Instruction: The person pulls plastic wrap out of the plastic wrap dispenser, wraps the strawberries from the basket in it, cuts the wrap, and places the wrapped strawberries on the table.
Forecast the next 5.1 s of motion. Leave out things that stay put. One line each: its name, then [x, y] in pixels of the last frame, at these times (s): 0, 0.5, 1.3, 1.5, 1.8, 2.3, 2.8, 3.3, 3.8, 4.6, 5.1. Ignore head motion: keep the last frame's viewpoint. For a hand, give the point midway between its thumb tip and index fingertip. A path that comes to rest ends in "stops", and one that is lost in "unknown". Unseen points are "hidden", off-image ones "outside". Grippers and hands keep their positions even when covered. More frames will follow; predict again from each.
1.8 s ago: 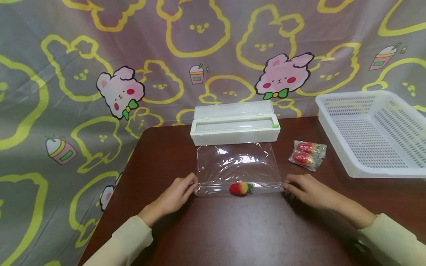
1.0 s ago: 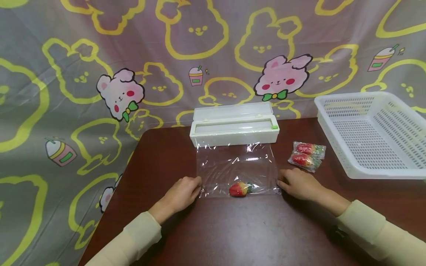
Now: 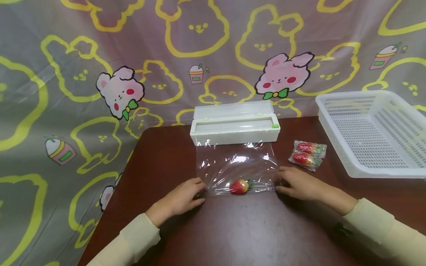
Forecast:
red strawberry: [240, 187] [240, 187] [238, 173] [238, 171] [237, 171] [237, 172] [236, 171] [237, 170] [237, 157] stops
clear plastic wrap sheet: [237, 169] [239, 171] [237, 166] [237, 165] [238, 165] [238, 165] [238, 166] [238, 164] [239, 156] [241, 156] [252, 157]
left hand: [206, 195] [202, 191] [203, 173] [203, 171] [211, 167] [206, 178] [204, 180] [202, 175] [204, 157] [212, 161] [248, 133]
right hand: [274, 188] [277, 188] [278, 173] [277, 171] [268, 161] [275, 172] [269, 174] [272, 170] [271, 153] [267, 154] [270, 123]

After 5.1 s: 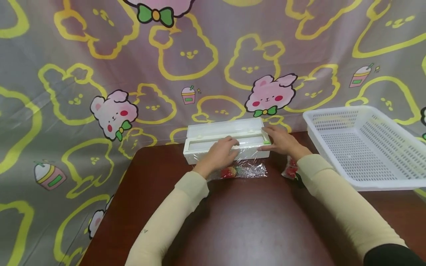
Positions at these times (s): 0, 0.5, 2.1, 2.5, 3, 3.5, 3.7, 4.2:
red strawberry: [230, 172] [230, 172] [230, 172] [230, 172] [230, 172] [229, 171] [229, 176] [237, 199]
clear plastic wrap sheet: [240, 169] [240, 169] [240, 169] [240, 169] [240, 169] [229, 168] [231, 170] [234, 188]
green sliding cutter tab: [266, 138] [268, 139] hidden [187, 152] stops
left hand: [239, 148] [268, 143] unknown
right hand: [261, 138] [261, 142] [260, 141] [261, 140] [264, 145] [261, 171] [263, 176] [274, 196]

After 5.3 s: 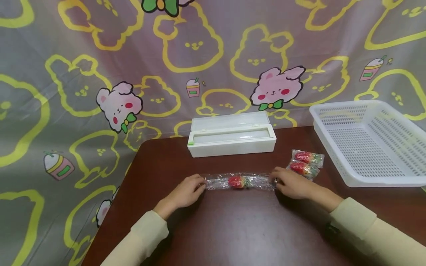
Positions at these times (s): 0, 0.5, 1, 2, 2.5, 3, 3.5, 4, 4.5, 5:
red strawberry: [238, 182] [239, 180] [238, 175] [240, 175] [235, 172] [235, 171] [236, 170] [230, 164] [232, 167] [226, 163]
clear plastic wrap sheet: [239, 181] [239, 180] [238, 175] [238, 175] [234, 172] [233, 171] [234, 169] [229, 164] [232, 167] [233, 162]
left hand: [208, 186] [211, 185] [210, 174] [195, 176] [224, 170] [232, 171] [237, 168] [235, 162] [236, 167] [230, 163]
right hand: [271, 183] [271, 184] [267, 172] [260, 173] [238, 176] [236, 174] [235, 173] [233, 170] [238, 171] [247, 163]

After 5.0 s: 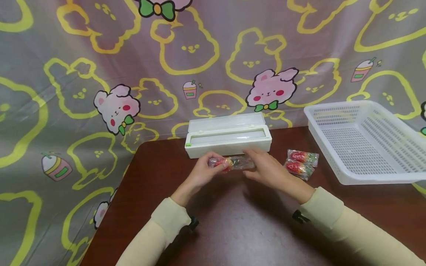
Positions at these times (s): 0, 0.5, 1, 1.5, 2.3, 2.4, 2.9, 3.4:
red strawberry: [223, 163] [232, 168] [233, 170] [232, 172] [232, 177] [233, 179] [234, 181] [238, 177]
clear plastic wrap sheet: [230, 163] [232, 167] [233, 170] [232, 172] [232, 177] [233, 179] [234, 181] [238, 177]
left hand: [227, 163] [231, 166] [233, 166] [231, 168] [234, 178] [233, 180] [235, 183] [239, 178]
right hand: [243, 163] [238, 164] [238, 160] [234, 174] [237, 180] [238, 181] [238, 185] [242, 182]

